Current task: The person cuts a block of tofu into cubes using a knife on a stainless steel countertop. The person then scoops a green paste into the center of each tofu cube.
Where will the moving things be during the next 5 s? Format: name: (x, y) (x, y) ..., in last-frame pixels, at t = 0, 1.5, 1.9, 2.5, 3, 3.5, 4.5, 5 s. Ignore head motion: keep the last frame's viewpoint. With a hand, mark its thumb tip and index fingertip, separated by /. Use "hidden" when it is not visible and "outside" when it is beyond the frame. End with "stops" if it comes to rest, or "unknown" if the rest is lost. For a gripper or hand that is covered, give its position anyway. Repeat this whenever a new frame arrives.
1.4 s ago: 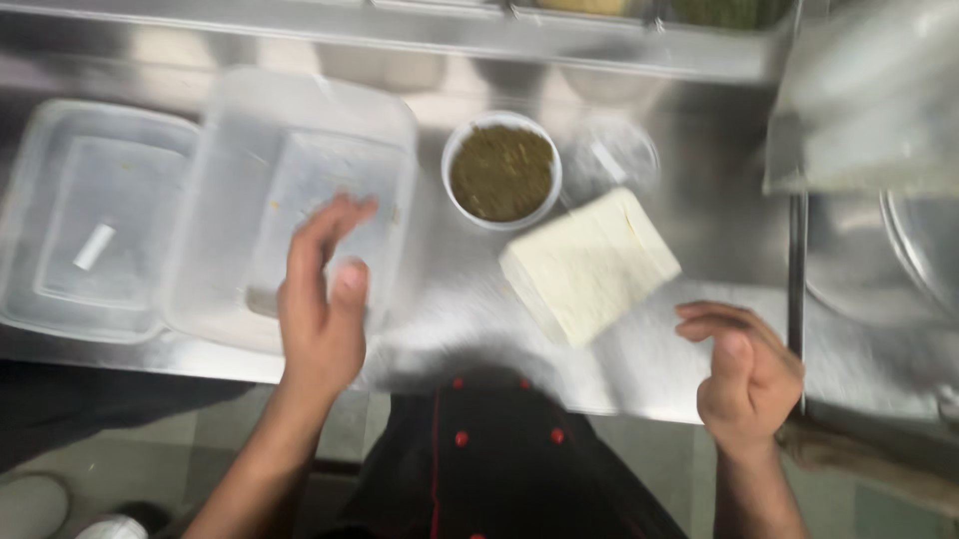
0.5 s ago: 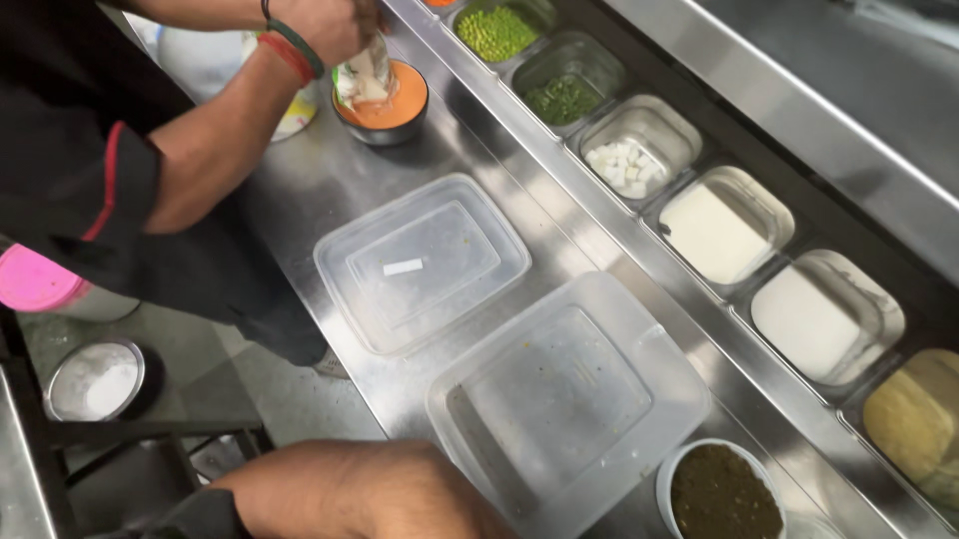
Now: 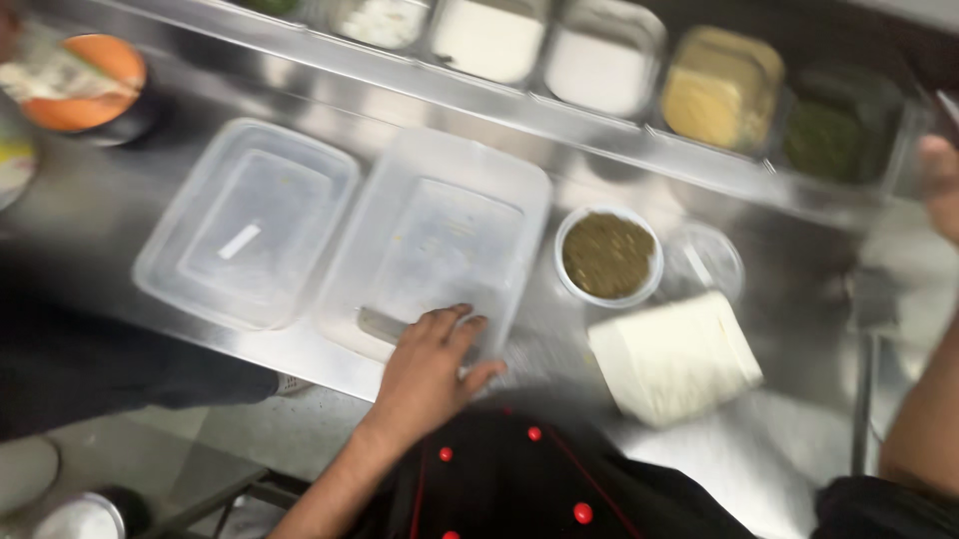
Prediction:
long knife with dark handle: hidden (901, 475) (842, 499) (849, 502) (792, 505) (777, 487) (757, 468) (758, 468)
large tofu block: (674, 359) (674, 359) (723, 440) (751, 477) (785, 472) (790, 471) (763, 457) (763, 457)
left hand: (497, 361)/(479, 315) (829, 382)/(813, 367) (728, 358)/(683, 359) (686, 496)/(751, 442) (748, 503)/(775, 451) (746, 506)/(785, 460) (760, 483)/(776, 440) (798, 358)/(757, 355)
right hand: (880, 156)/(915, 140) outside outside outside outside outside outside outside

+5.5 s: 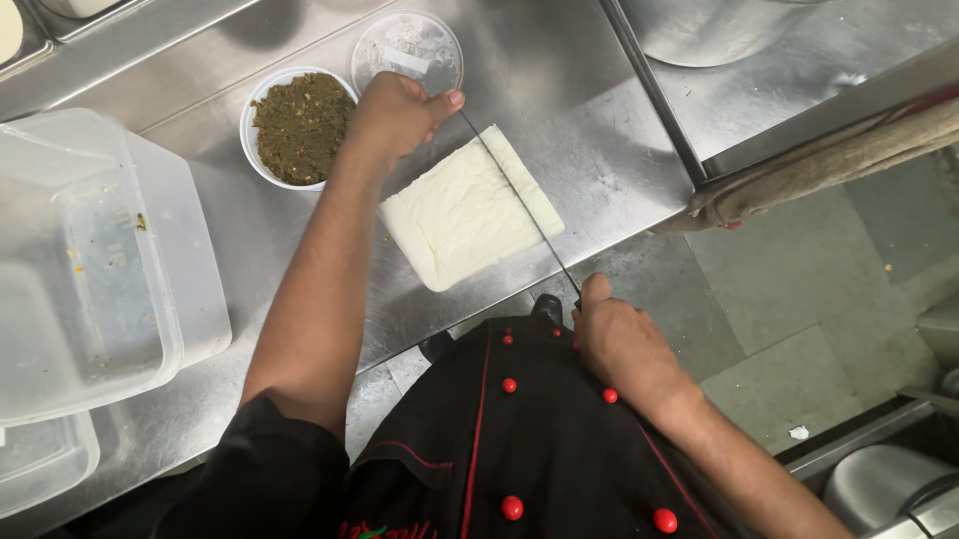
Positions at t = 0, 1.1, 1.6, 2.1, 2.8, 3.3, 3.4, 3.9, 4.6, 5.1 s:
long knife with dark handle: (526, 210) (522, 214) (522, 217) (521, 217) (523, 218) (522, 221) (522, 221) (525, 224) (537, 234) (540, 222)
left hand: (461, 97)/(424, 127) (456, 110)/(428, 132) (456, 114)/(428, 137) (457, 118)/(425, 145) (459, 121)/(427, 147) (459, 122)/(431, 147) (460, 122)/(432, 146) (463, 123)/(432, 148) (472, 125)/(441, 149) (476, 102)/(445, 141)
right hand: (575, 310)/(598, 306) (568, 314)/(590, 310) (568, 312)/(590, 309) (564, 313)/(586, 308) (565, 318)/(583, 306) (559, 321)/(573, 301) (557, 321)/(574, 303) (558, 323)/(574, 304) (559, 321)/(577, 309) (576, 320)/(573, 295)

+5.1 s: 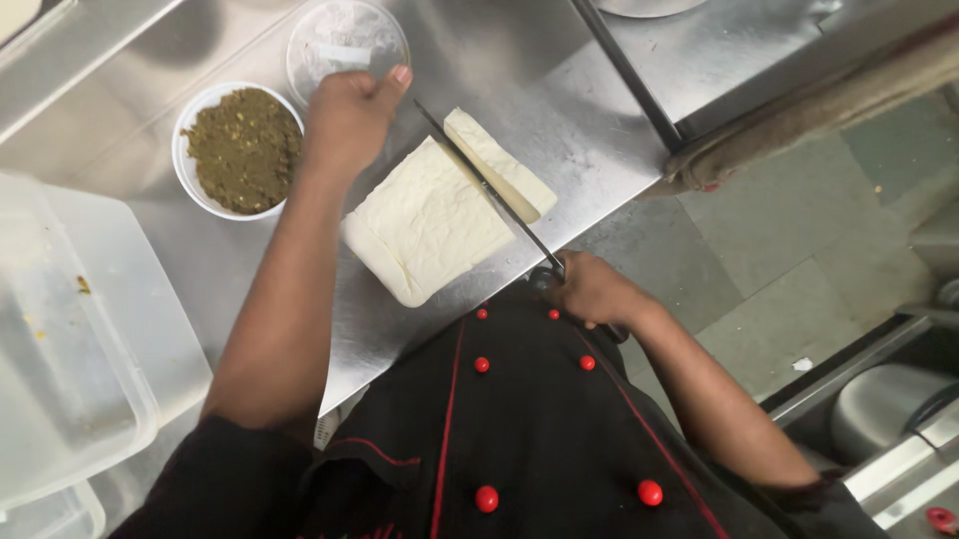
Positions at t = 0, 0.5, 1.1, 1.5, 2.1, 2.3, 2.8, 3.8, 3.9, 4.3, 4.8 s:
long knife with dark handle: (498, 198) (547, 225) (613, 143) (565, 123) (565, 123) (565, 123) (565, 123) (573, 96) (580, 101) (572, 106) (553, 136)
large tofu block: (426, 222) (426, 222) (426, 222) (393, 216) (327, 306) (16, 346) outside stops
flat tofu slab: (501, 163) (565, 165) (514, 159) (514, 159) (514, 159) (514, 159) (514, 159) (505, 150) (512, 158) (487, 170) (390, 130)
left hand: (411, 77)/(386, 122) (534, 203)/(582, 127) (382, 158)/(348, 127) (287, 261)/(308, 218) (182, 379)/(161, 306) outside outside (513, 84)/(449, 80) (511, 84)/(447, 92) (477, 125)/(427, 126) (413, 178)/(396, 135)
right hand: (543, 294)/(539, 269) (567, 287)/(579, 267) (628, 229)/(655, 185) (457, 225)/(457, 182) (289, 417)/(284, 307) (43, 370)/(61, 277) (289, 168)/(261, 141) (587, 171)/(602, 151) (585, 180)/(580, 172) (573, 178)/(566, 169) (550, 215)/(551, 198)

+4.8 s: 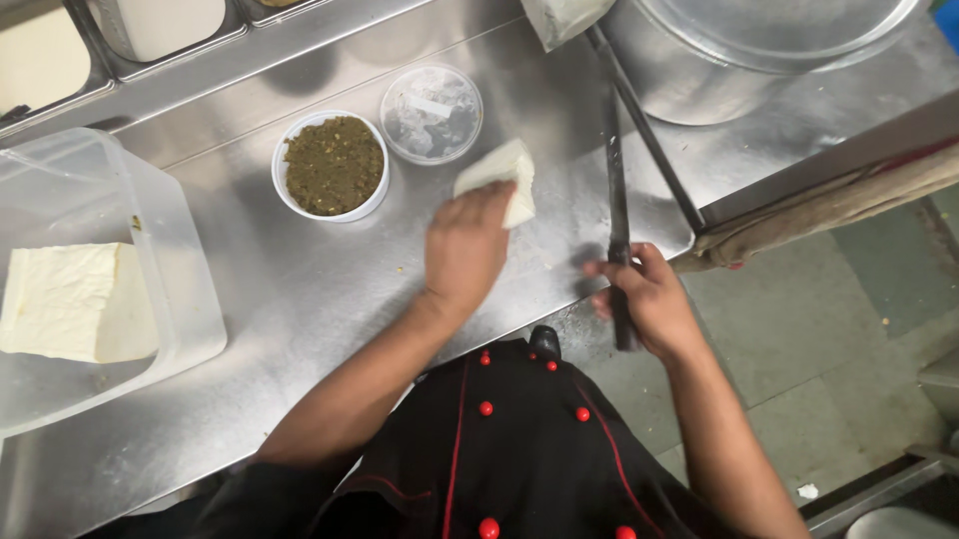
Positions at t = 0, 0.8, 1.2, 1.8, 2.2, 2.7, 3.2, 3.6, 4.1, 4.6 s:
long knife with dark handle: (617, 210) (573, 247) (555, 239) (543, 244) (539, 241) (540, 239) (537, 239) (540, 243) (542, 253) (548, 247)
flat tofu slab: (496, 183) (502, 235) (504, 237) stops
left hand: (504, 223)/(504, 186) (508, 281)/(473, 240) (499, 251)/(489, 219) (522, 255)/(522, 217) (488, 167)/(476, 171) (502, 162)/(473, 183) (501, 164)/(474, 183) (503, 169)/(477, 190) (500, 177)/(469, 195) (511, 225)/(493, 217)
right hand: (612, 269)/(612, 257) (599, 333)/(613, 305) (588, 331)/(608, 315) (580, 330)/(600, 317) (578, 329)/(603, 326) (581, 328)/(606, 327) (582, 331)/(607, 330) (581, 334)/(607, 333) (577, 335)/(606, 326) (587, 330)/(611, 312)

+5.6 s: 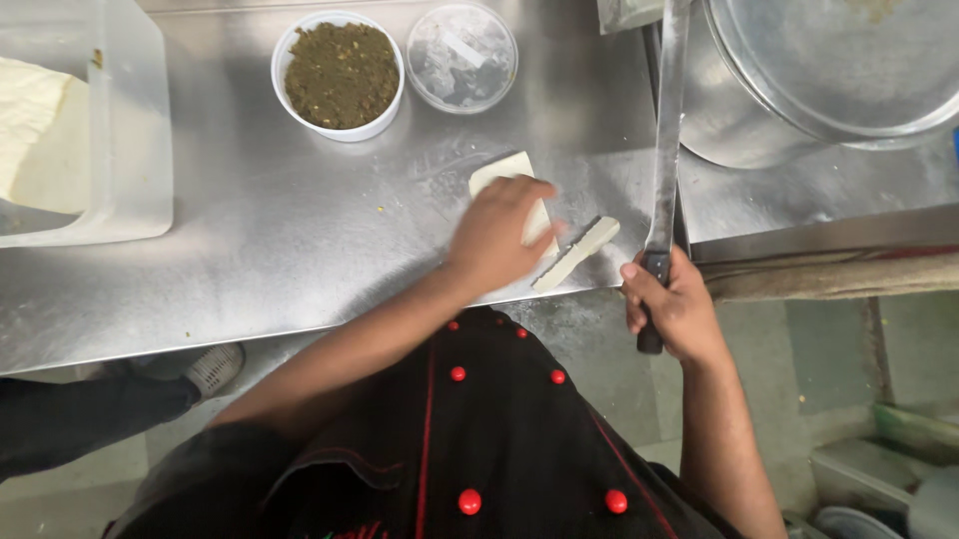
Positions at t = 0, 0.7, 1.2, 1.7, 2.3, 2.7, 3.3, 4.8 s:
long knife with dark handle: (665, 172) (638, 166) (600, 184) (599, 251) (551, 243) stops
flat tofu slab: (512, 207) (539, 231) (539, 231) (518, 227) (519, 221) stops
thin tofu trimming: (577, 253) (230, 76) (85, 77) stops
left hand: (554, 228)/(547, 191) (226, 77)/(196, 31) (258, 80)/(253, 49) (522, 235)/(524, 188) (517, 264)/(528, 201) (519, 266)/(530, 204) (521, 267)/(532, 202) (516, 147)/(493, 171)
right hand: (624, 264)/(636, 269) (598, 289)/(612, 291) (570, 301)/(593, 290) (600, 349)/(621, 328) (573, 339)/(589, 321) (570, 339)/(584, 319) (567, 340)/(582, 319) (568, 334)/(589, 334)

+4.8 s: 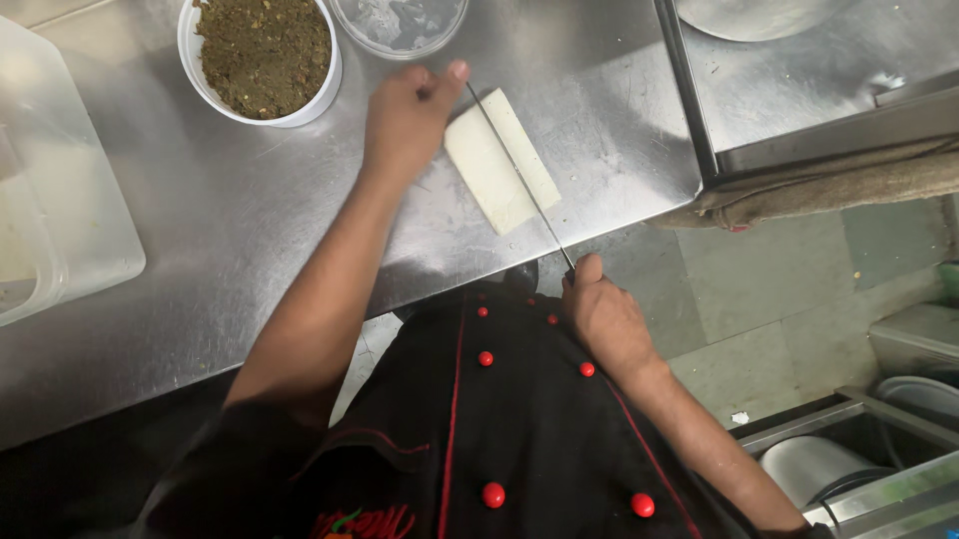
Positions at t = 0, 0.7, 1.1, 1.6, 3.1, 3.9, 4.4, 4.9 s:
long knife with dark handle: (527, 190) (513, 181) (521, 196) (533, 195) (631, 224) (581, 239) (570, 240) (568, 237)
rectangular tofu stick: hidden hidden hidden hidden (541, 158) (515, 174) stops
left hand: (464, 79)/(446, 114) (468, 80)/(438, 122) (804, 174)/(789, 160) (486, 75)/(456, 111) (533, 194)/(562, 150) (523, 193)/(535, 158) stops
right hand: (565, 283)/(588, 279) (576, 320)/(588, 312) (573, 311)/(585, 304) (568, 293)/(586, 282) (615, 304)/(626, 285) (595, 345)/(617, 335) (589, 344)/(610, 337) (584, 336)/(606, 339)

